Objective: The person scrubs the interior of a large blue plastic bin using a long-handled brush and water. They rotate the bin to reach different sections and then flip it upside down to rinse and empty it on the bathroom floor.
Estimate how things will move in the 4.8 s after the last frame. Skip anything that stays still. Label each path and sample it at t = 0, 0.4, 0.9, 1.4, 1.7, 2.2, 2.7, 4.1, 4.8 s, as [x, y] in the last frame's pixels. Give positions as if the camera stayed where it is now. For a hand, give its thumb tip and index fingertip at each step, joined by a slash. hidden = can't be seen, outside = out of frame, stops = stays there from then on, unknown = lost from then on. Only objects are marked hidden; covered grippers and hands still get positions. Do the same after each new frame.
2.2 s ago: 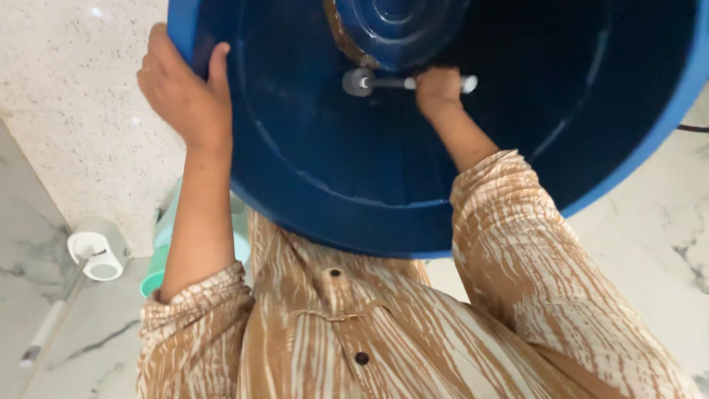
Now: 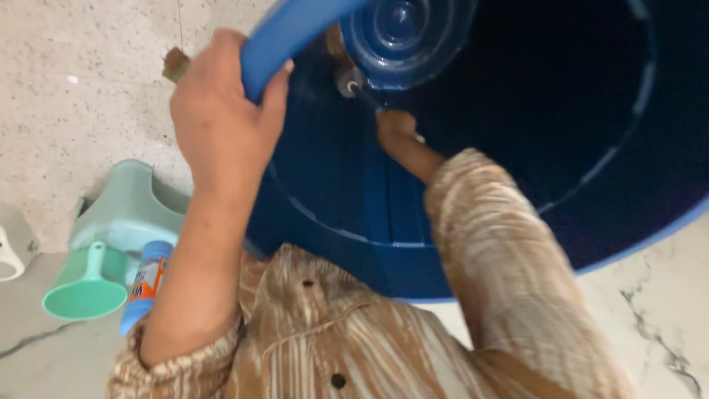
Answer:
large blue plastic bin: [465, 133] [486, 143] [477, 137] [498, 140] [477, 149] [448, 130] [443, 126] [449, 140] [445, 155]
white long-handled scrub brush: [376, 106] [412, 174] [389, 102] [437, 221] [387, 118] [359, 65] [347, 111] [340, 123] [345, 93]
left hand: [283, 64]/[249, 60] [309, 86]/[281, 65] [315, 82]/[291, 53] [312, 87]/[275, 76] [330, 109]/[296, 99] [317, 91]/[274, 88] [298, 95]/[261, 89] [247, 107]/[221, 98] [272, 131]/[252, 131]
right hand: [389, 116]/[394, 120] [452, 196]/[450, 178] [397, 109]/[399, 111] [471, 242]/[476, 236] [395, 127]/[399, 135] [353, 83]/[364, 75] [353, 161]/[358, 138] [349, 176]/[357, 131] [346, 131]/[350, 118]

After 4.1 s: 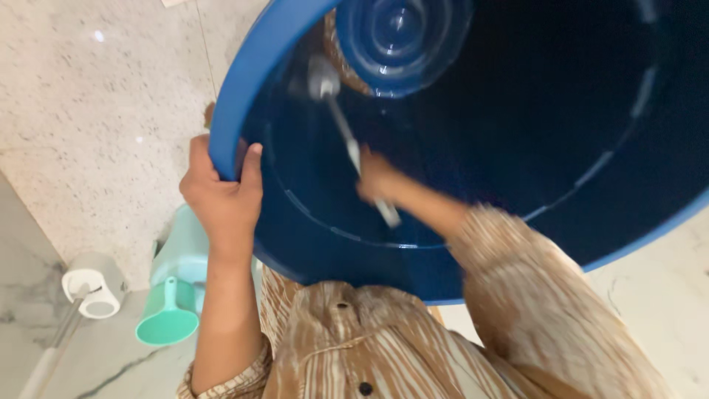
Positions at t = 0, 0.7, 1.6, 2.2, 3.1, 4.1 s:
large blue plastic bin: [454, 139] [454, 153] [467, 158] [529, 92] [579, 40] [579, 40]
white long-handled scrub brush: [350, 141] [355, 112] [370, 144] [467, 225] outside [682, 107]
left hand: [254, 144]/[232, 141] [277, 160]/[260, 164] [308, 151]/[287, 156] [456, 69]/outside outside outside
right hand: [366, 188]/[367, 146] [361, 147]/[363, 134] [379, 180]/[378, 165] [478, 272]/[478, 245] outside outside

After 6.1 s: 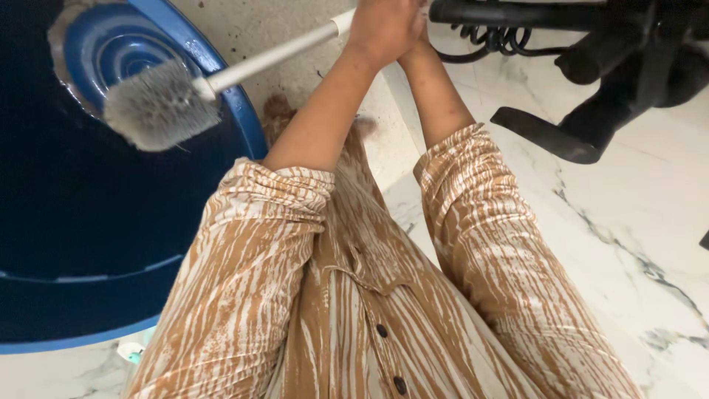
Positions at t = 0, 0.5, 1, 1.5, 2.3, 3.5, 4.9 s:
white long-handled scrub brush: [277, 55] [258, 36] [262, 25] outside outside [417, 66] [312, 211]
left hand: [419, 17]/[411, 10] outside outside outside [411, 19]/[409, 14] [406, 69]/[403, 65] unknown
right hand: [377, 20]/[385, 5] [377, 30]/[379, 7] outside [366, 43]/[364, 40] [364, 6]/outside [434, 80]/[434, 59] [389, 247]/[378, 234]

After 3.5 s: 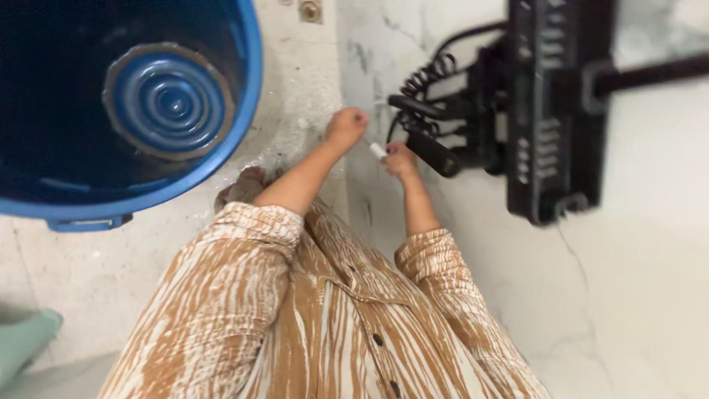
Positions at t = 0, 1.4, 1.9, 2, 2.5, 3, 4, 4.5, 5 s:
large blue plastic bin: [116, 100] hidden hidden hidden [183, 79] [172, 65] [158, 62] [150, 60] [164, 49]
white long-handled scrub brush: [373, 146] [284, 84] [67, 80] [83, 119] [164, 129] [82, 119] [68, 114] [132, 134] [121, 124]
right hand: [381, 158]/[385, 148] [318, 155]/[312, 154] [123, 106]/[127, 84] [105, 98]/[106, 84] [175, 124]/[183, 126] [102, 72]/[95, 94] [68, 60]/[71, 86] [155, 120]/[144, 127] [134, 88]/[126, 104]

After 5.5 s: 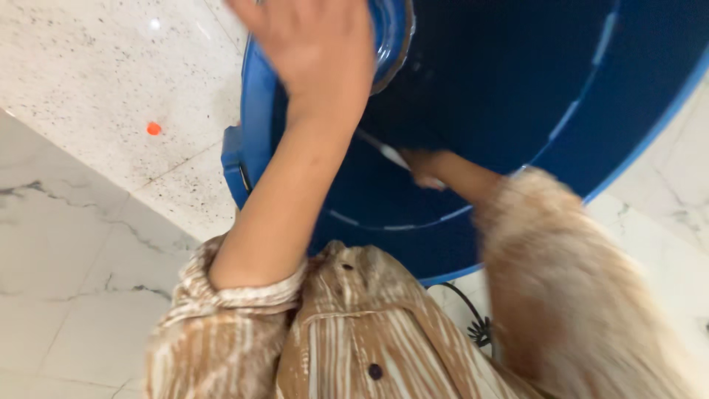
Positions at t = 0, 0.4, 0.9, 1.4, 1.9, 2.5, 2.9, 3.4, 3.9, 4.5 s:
large blue plastic bin: [460, 122] [462, 159] [371, 137] [368, 118] [330, 82] [316, 77] [316, 106] [298, 120] [306, 137] [279, 146]
white long-handled scrub brush: [384, 150] [386, 173] [280, 116] [304, 145] [281, 111] [290, 109] [305, 134] [308, 148] [302, 143] [290, 133]
left hand: [355, 4]/outside [237, 144]/[246, 82] [109, 119]/outside [114, 90]/outside [94, 75]/outside [90, 67]/outside [79, 78]/outside [79, 89]/outside [76, 99]/outside [68, 114]/outside
right hand: [426, 183]/[401, 156] [434, 212]/[407, 177] [308, 162]/[298, 130] [349, 194]/[320, 150] [316, 152]/[299, 121] [322, 141]/[307, 115] [354, 182]/[327, 147] [352, 190]/[326, 155] [351, 186]/[327, 152] [329, 173]/[307, 141]

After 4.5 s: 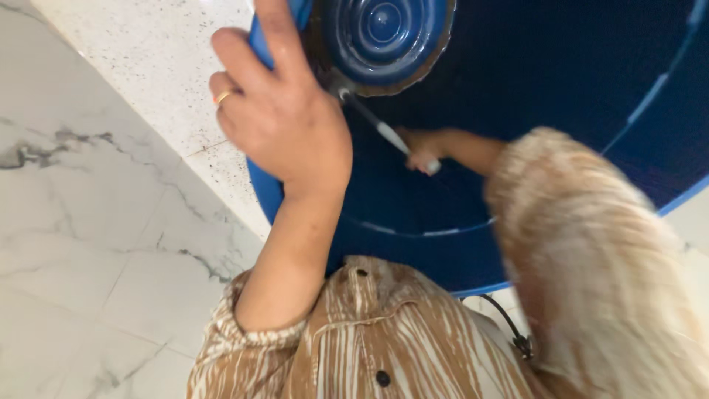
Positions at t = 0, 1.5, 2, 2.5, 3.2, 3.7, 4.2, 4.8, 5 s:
large blue plastic bin: [471, 127] [530, 130] [488, 62] [469, 33] [429, 12] outside outside outside outside
white long-handled scrub brush: [377, 123] [420, 138] [380, 34] [337, 38] [330, 20] [331, 7] [340, 21] [391, 89] [360, 61]
left hand: [265, 72]/outside [290, 107]/outside [270, 76]/outside [262, 71]/outside [224, 50]/outside [217, 39]/outside [202, 37]/outside [201, 31]/outside [229, 38]/outside
right hand: [411, 167]/[389, 133] [446, 166]/[435, 150] [401, 38]/[402, 36] [348, 50]/[353, 52] [341, 43]/[344, 42] [339, 30]/[343, 29] [342, 33]/[350, 33] [412, 96]/[411, 98] [370, 72]/[372, 75]

